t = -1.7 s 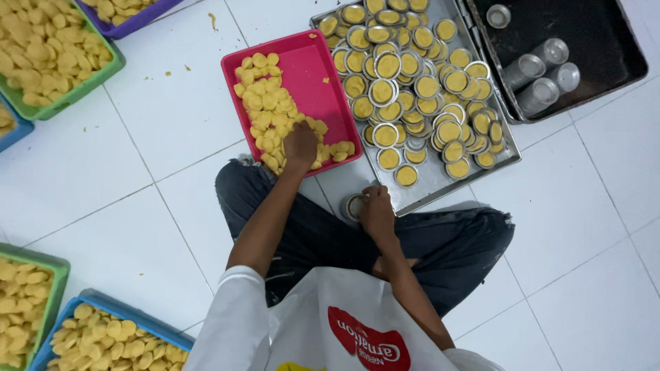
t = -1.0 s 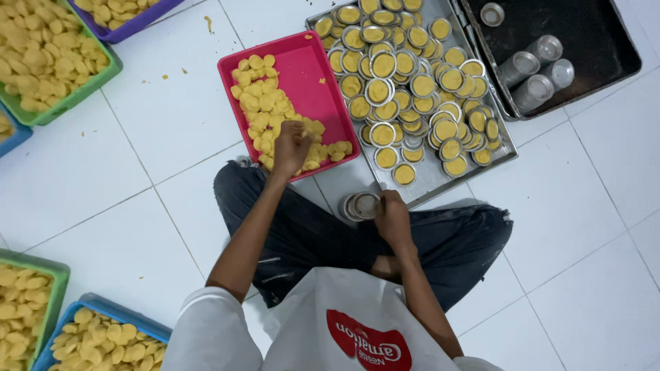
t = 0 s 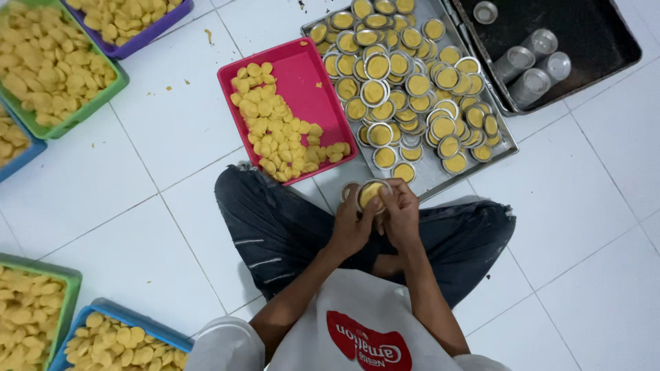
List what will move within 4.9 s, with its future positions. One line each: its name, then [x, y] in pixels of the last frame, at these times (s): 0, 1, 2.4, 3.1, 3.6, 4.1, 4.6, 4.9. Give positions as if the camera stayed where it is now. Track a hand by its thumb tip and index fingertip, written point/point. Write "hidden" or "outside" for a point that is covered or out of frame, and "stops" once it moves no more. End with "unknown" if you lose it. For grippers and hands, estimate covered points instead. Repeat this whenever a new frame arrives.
round metal tart mold: [373, 196] [441, 122] stops
round metal tart mold: hidden [354, 191] [360, 189] [372, 205] [481, 91] stops
round metal tart mold: hidden hidden hidden hidden [355, 204] [351, 203] [366, 212] [377, 195]
yellow dough piece: [373, 196] [441, 122] stops
yellow dough piece: hidden hidden [363, 189] [372, 205] [481, 91] stops
left hand: [372, 196]/[371, 205] [312, 140]/[306, 137] [365, 186]/[356, 194] [362, 192]/[374, 212] [295, 137]/[299, 138] [269, 107]/[258, 103] [235, 89]/[249, 86] [283, 141]/[285, 140]
right hand: [385, 194]/[382, 191] [397, 185]/[395, 184] [376, 186]/[366, 187] [380, 195]/[379, 198] [411, 173]/[420, 168] [361, 205]/[358, 190] [371, 218]/[367, 206] [387, 195]/[383, 190]

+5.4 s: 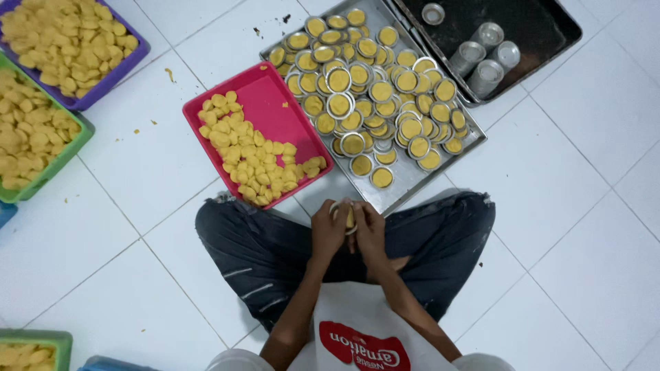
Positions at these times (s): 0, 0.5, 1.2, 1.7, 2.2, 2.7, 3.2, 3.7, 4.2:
round metal tart mold: [345, 216] [360, 199] [423, 133] [415, 116] stops
round metal tart mold: hidden hidden [333, 220] [321, 215] [328, 213] [342, 226] [327, 221] [345, 210] [341, 221]
yellow dough piece: [350, 216] [359, 198] [424, 132] [415, 116] stops
yellow dough piece: hidden hidden hidden hidden hidden [231, 152] [339, 210] [352, 203] [350, 218]
left hand: [346, 206]/[342, 216] [353, 194]/[363, 211] [332, 214]/[334, 208] [257, 162]/[242, 162] [247, 153]/[239, 159] [233, 154]/[235, 157] [346, 210]/[334, 201] [350, 208]/[352, 212] [343, 209]/[354, 219]
right hand: [357, 212]/[350, 213] [366, 204]/[364, 187] [421, 156]/[416, 158] [350, 215]/[344, 205] [358, 220]/[352, 209] [364, 225]/[358, 215] [358, 208]/[349, 202] [364, 206]/[359, 200] [358, 205]/[352, 208]

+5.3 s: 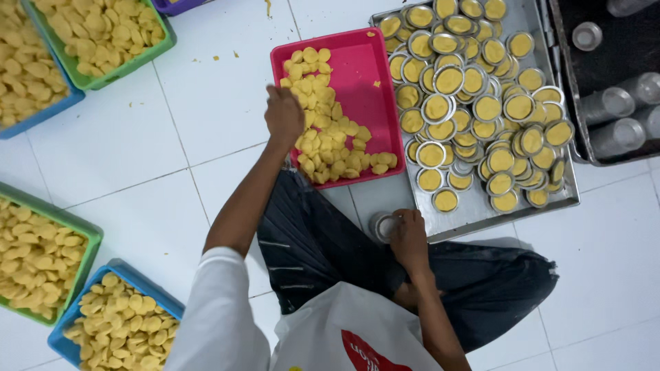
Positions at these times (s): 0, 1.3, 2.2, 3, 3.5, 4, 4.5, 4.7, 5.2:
round metal tart mold: [388, 227] [415, 250] [403, 254] hidden hidden hidden hidden hidden hidden
round metal tart mold: hidden hidden hidden [387, 226] [385, 229] [393, 224] [419, 239] [421, 239] [410, 248]
yellow dough piece: hidden [426, 260] [410, 258] hidden hidden hidden hidden hidden hidden
yellow dough piece: hidden hidden hidden hidden hidden [361, 152] [417, 242] [422, 238] [413, 249]
left hand: [296, 103]/[283, 94] [434, 258]/[423, 261] [414, 243]/[409, 246] [337, 160]/[332, 162] [305, 69]/[283, 63] [368, 155]/[365, 152] [425, 230]/[414, 227] [427, 243]/[428, 246] [417, 243]/[404, 251]
right hand: [397, 238]/[397, 220] [439, 260]/[430, 248] [417, 245]/[413, 240] [403, 235]/[400, 226] [399, 232]/[401, 222] [406, 227]/[403, 217] [433, 238]/[428, 232] [435, 242]/[436, 232] [427, 246]/[424, 236]

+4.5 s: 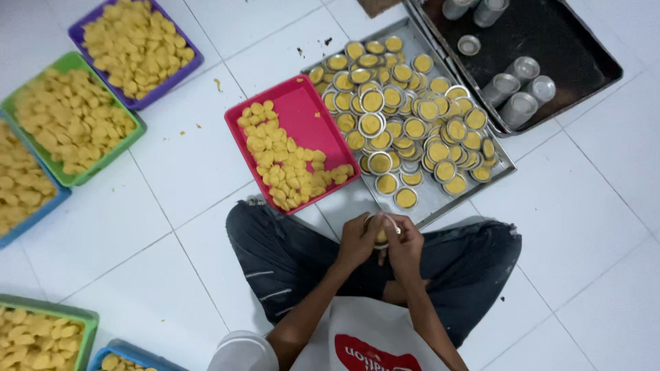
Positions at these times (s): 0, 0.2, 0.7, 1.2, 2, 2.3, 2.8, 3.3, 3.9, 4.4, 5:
round metal tart mold: [382, 231] [381, 228] [376, 240] [384, 231] [380, 231] [395, 224] hidden hidden hidden hidden hidden
round metal tart mold: hidden hidden hidden hidden hidden hidden [382, 235] [383, 237] [381, 218] [387, 237] [387, 242]
yellow dough piece: [381, 234] [381, 227] [378, 240] [383, 233] [380, 230] [397, 221] hidden hidden hidden hidden hidden
left hand: [383, 221]/[377, 223] [385, 229]/[388, 232] [379, 233]/[372, 245] [386, 233]/[381, 232] [384, 232]/[386, 240] [395, 222]/[393, 229] [344, 241]/[358, 234] [267, 156]/[254, 150] [264, 148]/[250, 142] [274, 157]/[269, 156] [280, 162]/[276, 162]
right hand: [391, 226]/[386, 222] [393, 227]/[392, 219] [390, 234]/[384, 226] [395, 228]/[390, 221] [391, 236]/[385, 228] [415, 229]/[399, 232] [393, 239]/[412, 233] [394, 242]/[402, 233] [398, 225]/[397, 219] [395, 241]/[396, 233] [398, 243]/[398, 234]

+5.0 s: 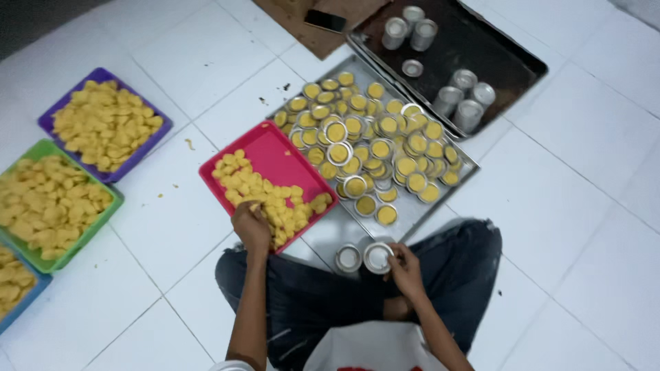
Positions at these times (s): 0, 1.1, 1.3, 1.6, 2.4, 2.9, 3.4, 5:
round metal tart mold: [349, 258] hidden hidden hidden [346, 255] [345, 256] [355, 236] hidden
yellow dough piece: [255, 207] [370, 248] [370, 247] [371, 264] hidden hidden hidden hidden
yellow dough piece: hidden hidden hidden hidden hidden [241, 208] [357, 243] hidden
left hand: [260, 202]/[256, 202] [379, 250]/[378, 259] [368, 249]/[372, 262] [365, 254]/[369, 278] [261, 223]/[248, 222] [251, 215]/[241, 210] [359, 243]/[354, 240] [442, 318]/[440, 302]
right hand: [389, 256]/[388, 248] [380, 247]/[377, 241] [372, 254]/[371, 240] [375, 250]/[374, 253] [361, 257]/[358, 244] [353, 251]/[353, 242] [374, 230]/[366, 229] [354, 254]/[356, 247]

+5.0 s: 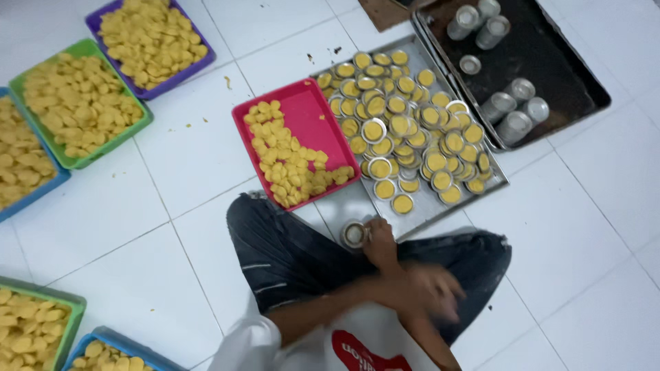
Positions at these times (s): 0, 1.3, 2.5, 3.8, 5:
round metal tart mold: [356, 234] [371, 216] [400, 98] hidden hidden
round metal tart mold: hidden [355, 234] [357, 231] [365, 237] [384, 229]
yellow dough piece: hidden [351, 204] [400, 98] hidden hidden
left hand: [445, 319]/[445, 303] [348, 206]/[349, 201] [430, 314]/[441, 305] [288, 160]/[273, 151] [374, 231]/[372, 221]
right hand: [365, 237]/[369, 230] [388, 218]/[383, 214] [368, 222]/[367, 215] [367, 245]/[367, 233] [383, 228]/[379, 223]

